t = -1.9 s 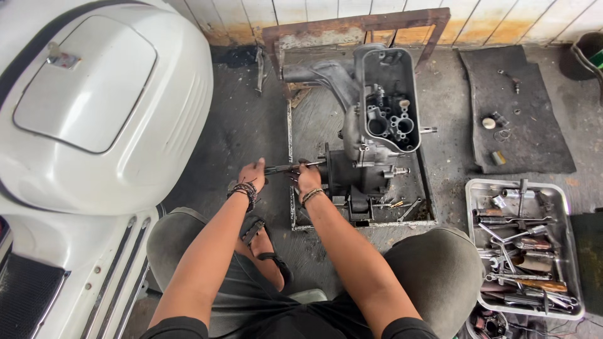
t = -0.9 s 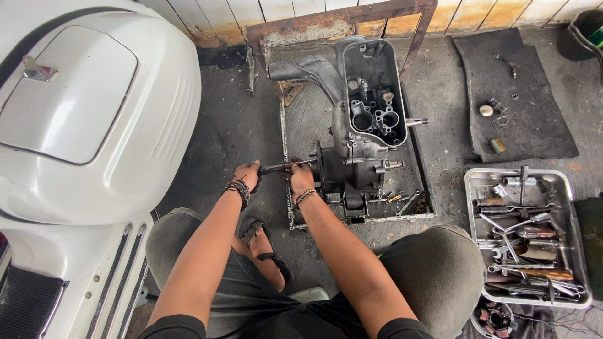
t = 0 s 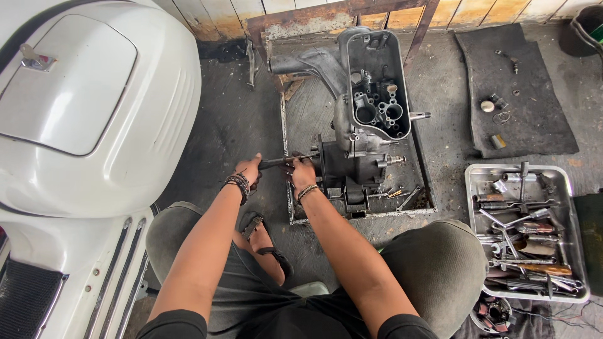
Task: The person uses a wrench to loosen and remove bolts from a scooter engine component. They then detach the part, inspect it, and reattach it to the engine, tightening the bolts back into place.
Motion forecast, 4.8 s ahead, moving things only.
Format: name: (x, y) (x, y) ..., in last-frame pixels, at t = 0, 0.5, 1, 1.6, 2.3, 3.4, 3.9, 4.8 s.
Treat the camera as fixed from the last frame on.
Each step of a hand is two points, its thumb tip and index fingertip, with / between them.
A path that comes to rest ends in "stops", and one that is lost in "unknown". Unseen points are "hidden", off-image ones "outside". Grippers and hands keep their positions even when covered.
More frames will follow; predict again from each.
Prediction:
left hand: (258, 155)/(261, 171) (260, 157)/(256, 160) (259, 155)/(256, 158) (251, 155)/(262, 171) (253, 156)/(262, 167) (261, 155)/(264, 162) stops

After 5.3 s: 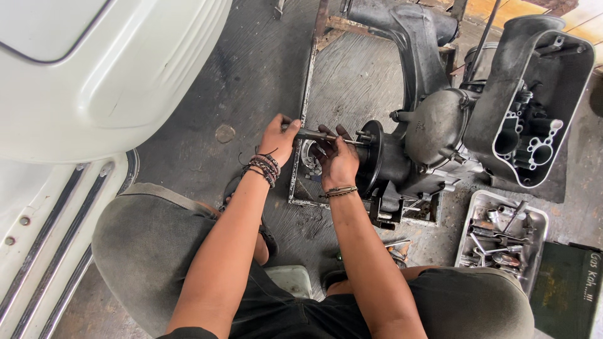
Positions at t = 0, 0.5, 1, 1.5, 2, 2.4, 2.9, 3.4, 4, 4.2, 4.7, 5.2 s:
screwdriver with dark metal handle: (319, 137) (319, 135) (320, 135) (312, 130) (308, 144) (315, 149) (311, 151) (315, 151) (322, 155) stops
left hand: (296, 120)/(293, 126) (294, 119)/(292, 126) (294, 119)/(294, 125) (289, 114)/(287, 119) (285, 129)/(280, 137) (292, 134)/(288, 140) (292, 139)/(290, 145) (310, 135)/(304, 130) (358, 139)/(357, 145) (358, 140)/(355, 145) (346, 148)/(345, 154) (347, 151)/(350, 155)
right hand: (337, 138)/(338, 128) (337, 138)/(338, 128) (337, 138)/(338, 128) (332, 134)/(331, 126) (323, 145)/(322, 142) (329, 149)/(330, 142) (331, 153)/(339, 149) (325, 151)/(329, 147) (325, 157)/(326, 151) (325, 155)/(327, 151) (329, 156)/(331, 153) (329, 158)/(332, 153)

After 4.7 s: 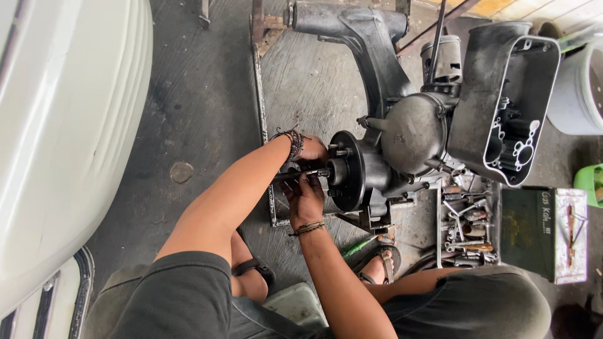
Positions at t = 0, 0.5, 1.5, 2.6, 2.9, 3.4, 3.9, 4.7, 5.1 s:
screwdriver with dark metal handle: (295, 174) (297, 175) (298, 172) (279, 166) (280, 165) (280, 174) (281, 168) stops
left hand: (319, 163)/(319, 168) (318, 160)/(322, 164) (320, 168)/(322, 166) (246, 157)/(244, 185) (255, 161)/(253, 170) (261, 180)/(251, 169) (257, 168)/(256, 161) (257, 167)/(254, 166) (259, 174)/(251, 160)
right hand: (303, 174)/(304, 170) (303, 176)/(305, 169) (303, 169)/(305, 166) (300, 166)/(299, 160) stops

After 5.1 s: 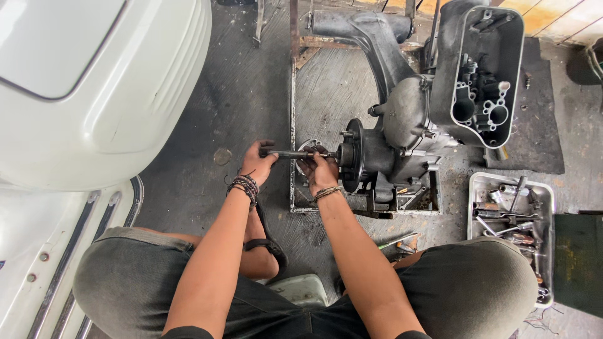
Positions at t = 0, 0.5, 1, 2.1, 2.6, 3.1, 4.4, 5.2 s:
left hand: (277, 155)/(272, 145) (279, 149)/(274, 152) (278, 154)/(273, 143) (274, 147)/(268, 160) (275, 152)/(274, 144) (276, 147)/(273, 155) (270, 146)/(270, 160) (278, 146)/(276, 153)

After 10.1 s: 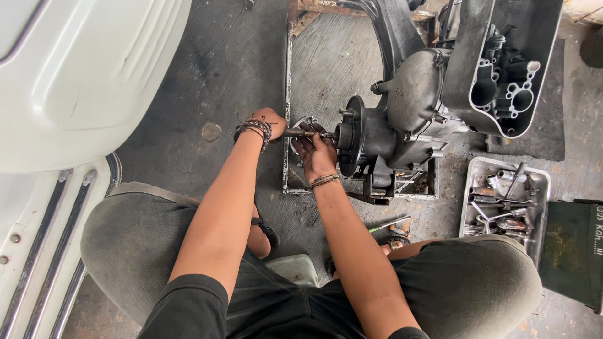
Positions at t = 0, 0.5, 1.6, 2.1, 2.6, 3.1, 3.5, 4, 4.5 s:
screwdriver with dark metal handle: (300, 134) (301, 128) (302, 131) (301, 132) (294, 140) (300, 146) (302, 147) (301, 150) (303, 144)
left hand: (279, 131)/(269, 130) (286, 107)/(278, 125) (287, 118)/(279, 130) (285, 114)/(278, 131) (274, 125)/(265, 137) (281, 132)/(271, 144) (282, 136)/(272, 141) (281, 143)/(273, 150) (288, 127)/(277, 143)
right hand: (315, 134)/(314, 126) (315, 131)/(314, 127) (314, 136)/(311, 133) (314, 136)/(312, 134) (304, 140)/(301, 140) (312, 146)/(310, 146) (317, 147)/(315, 147) stops

